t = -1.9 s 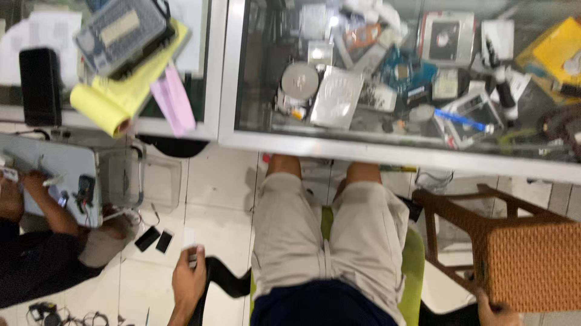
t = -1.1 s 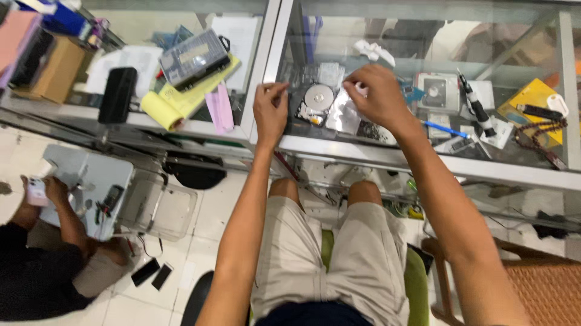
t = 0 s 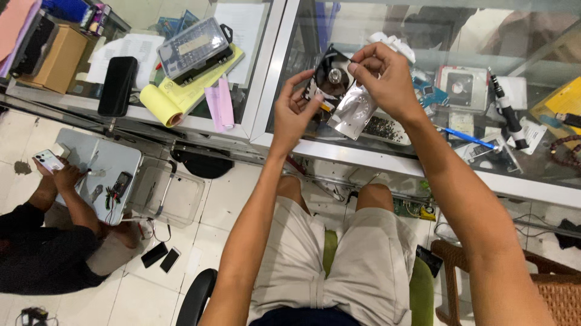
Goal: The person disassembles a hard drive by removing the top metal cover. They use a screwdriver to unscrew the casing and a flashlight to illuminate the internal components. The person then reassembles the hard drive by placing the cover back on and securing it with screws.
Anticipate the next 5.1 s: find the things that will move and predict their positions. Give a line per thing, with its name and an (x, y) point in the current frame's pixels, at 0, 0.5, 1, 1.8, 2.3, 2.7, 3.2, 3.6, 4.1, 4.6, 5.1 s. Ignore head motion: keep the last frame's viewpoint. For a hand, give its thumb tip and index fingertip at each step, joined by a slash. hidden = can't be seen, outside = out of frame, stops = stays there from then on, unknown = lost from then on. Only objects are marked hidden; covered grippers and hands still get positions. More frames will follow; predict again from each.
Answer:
open hard drive with exposed platter: (330, 81) (331, 84) (331, 84) (318, 77) (329, 77) (339, 74) (350, 86) (352, 88) (354, 87) (354, 91) (355, 92)
thin blue precision tool: (468, 138) (468, 138) (468, 138) (468, 138) (434, 128) (405, 130) (401, 132) (402, 129) (376, 157) (372, 155) (374, 152)
left hand: (321, 96)/(313, 72) (321, 99)/(315, 81) (319, 99)/(314, 81) (309, 92)/(304, 81) (309, 94)/(309, 75) (322, 98)/(318, 79) (341, 118)/(327, 85) (341, 117)/(332, 87) (341, 115)/(338, 86) (343, 115)/(340, 87) (344, 114)/(342, 88)
right hand: (350, 65)/(354, 64) (347, 68)/(351, 66) (346, 73)/(350, 65) (458, 126)/(459, 115) (442, 126)/(445, 115) (401, 117)/(402, 116) (397, 125)/(401, 125) (398, 123)/(401, 123) (363, 128)/(363, 121) (361, 124)/(360, 122) (361, 123)/(363, 121)

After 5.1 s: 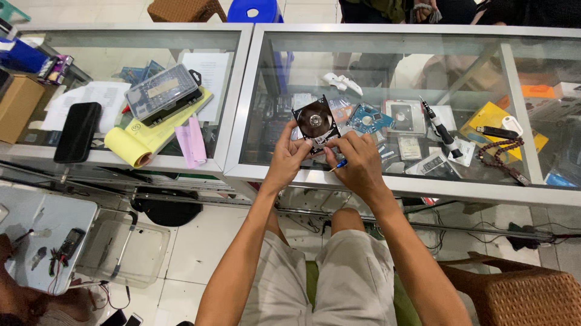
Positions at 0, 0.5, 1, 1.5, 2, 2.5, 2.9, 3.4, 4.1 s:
open hard drive with exposed platter: (317, 125) (305, 120) (303, 123) (307, 125) (308, 128) (307, 125) (306, 125) (310, 128) (298, 121)
thin blue precision tool: (341, 164) (392, 146) (362, 147) (352, 149) (349, 153) (350, 146) (339, 148) (327, 145) (359, 148)
left hand: (310, 142)/(306, 119) (297, 136)/(289, 119) (296, 138)/(271, 116) (323, 148)/(319, 137) (315, 143)/(314, 138) (301, 136)/(304, 134) (299, 136)/(302, 134) (311, 140)/(311, 138) (301, 133)/(302, 131)
right hand: (326, 147)/(327, 145) (374, 132)/(374, 131) (357, 150)/(360, 145) (326, 141)/(326, 142) (325, 142)/(320, 145) (342, 142)/(332, 134) (342, 148)/(336, 144) (317, 147)/(319, 139) (354, 144)/(360, 143)

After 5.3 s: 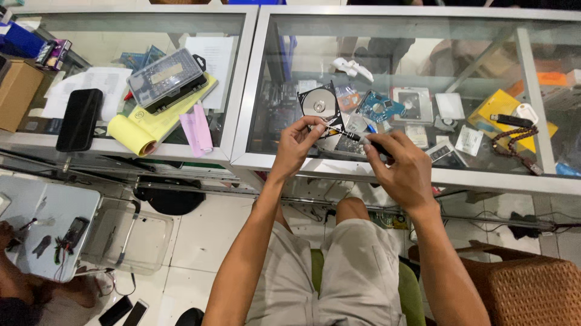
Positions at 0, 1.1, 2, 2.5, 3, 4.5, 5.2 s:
black and silver screwdriver: (365, 142) (371, 141) (369, 143) (369, 147) (376, 151) (352, 154) (346, 151)
left hand: (322, 127)/(324, 123) (327, 130)/(328, 126) (328, 131)/(329, 128) (309, 118)/(329, 124) (316, 134)/(326, 112) (322, 130)/(322, 106) (319, 131)/(322, 108)
right hand: (365, 145)/(367, 139) (374, 146)/(373, 139) (374, 143)/(370, 140) (368, 147)/(366, 143) (381, 163)/(384, 148) (355, 162)/(356, 153) (348, 162)/(354, 147)

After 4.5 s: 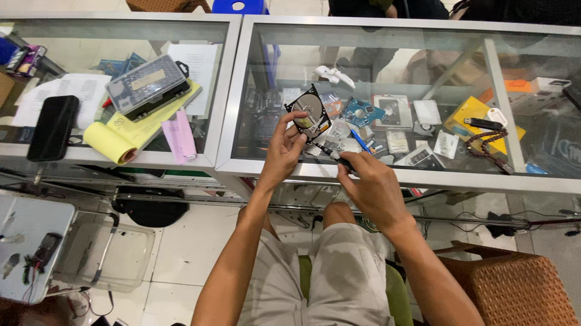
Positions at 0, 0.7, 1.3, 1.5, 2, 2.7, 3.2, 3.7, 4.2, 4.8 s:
black and silver screwdriver: (335, 157) (329, 154) (329, 155) (327, 154) (325, 153) (325, 153) (324, 152) (326, 152) (378, 109) (347, 127)
left hand: (306, 135)/(305, 111) (303, 136)/(305, 113) (302, 134)/(303, 110) (303, 135)/(305, 112) (303, 135)/(303, 113) (301, 132)/(300, 109) (301, 133)/(299, 110) (300, 133)/(297, 108) (302, 136)/(274, 95) (307, 140)/(300, 112)
right hand: (339, 165)/(339, 156) (332, 165)/(337, 151) (328, 160)/(342, 160) (330, 170)/(336, 155) (332, 164)/(339, 154) (333, 164)/(337, 152) (330, 161)/(336, 152) (327, 160)/(337, 156) (376, 119)/(372, 118) (328, 132)/(332, 125)

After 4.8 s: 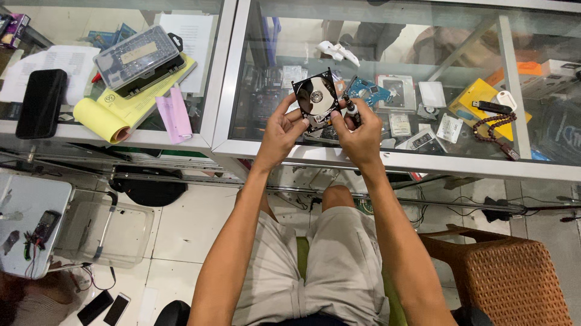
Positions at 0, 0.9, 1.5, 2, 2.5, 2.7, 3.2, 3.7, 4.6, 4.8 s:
open hard drive with exposed platter: (318, 101) (318, 100) (318, 100) (319, 100) (316, 98) (311, 96) (294, 90) (297, 94) stops
black and silver screwdriver: (351, 109) (349, 106) (348, 106) (347, 106) (356, 105) (388, 94) (439, 89) (428, 107) stops
left hand: (309, 122)/(302, 91) (309, 121)/(302, 91) (309, 121)/(305, 92) (310, 122)/(307, 95) (307, 119)/(303, 91) (303, 117)/(298, 91) (287, 108)/(278, 88) (290, 110)/(281, 88) (296, 111)/(284, 88) (297, 111)/(284, 89)
right hand: (331, 113)/(336, 106) (333, 109)/(338, 106) (331, 110)/(337, 107) (331, 111)/(335, 107) (340, 107)/(344, 98) (378, 101)/(368, 94) (442, 95)/(444, 95) (397, 124)/(400, 122) (386, 124)/(387, 120) (376, 115)/(378, 109)

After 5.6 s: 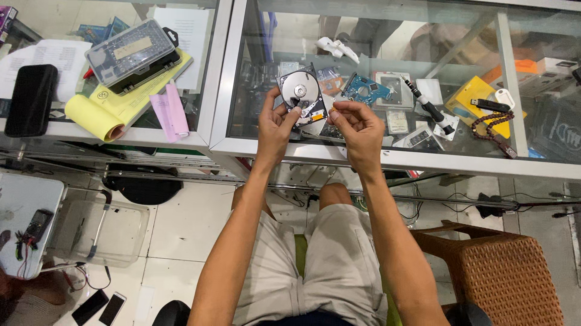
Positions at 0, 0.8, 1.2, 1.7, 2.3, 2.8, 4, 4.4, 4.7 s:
open hard drive with exposed platter: (302, 95) (307, 99) (310, 100) (311, 102) (310, 101) (308, 100) (311, 101) (311, 101) (310, 108)
left hand: (299, 109)/(287, 87) (303, 112)/(294, 88) (303, 114)/(295, 88) (304, 113)/(297, 88) (305, 113)/(298, 88) (303, 112)/(294, 88) (308, 114)/(297, 89) (309, 118)/(297, 92) (312, 121)/(300, 99)
right hand: (333, 113)/(337, 104) (334, 108)/(336, 100) (333, 107)/(334, 101) (332, 108)/(328, 103) (330, 107)/(324, 102) (326, 111)/(326, 109) (330, 107)/(333, 106) (330, 105)/(337, 100) (329, 105)/(336, 100)

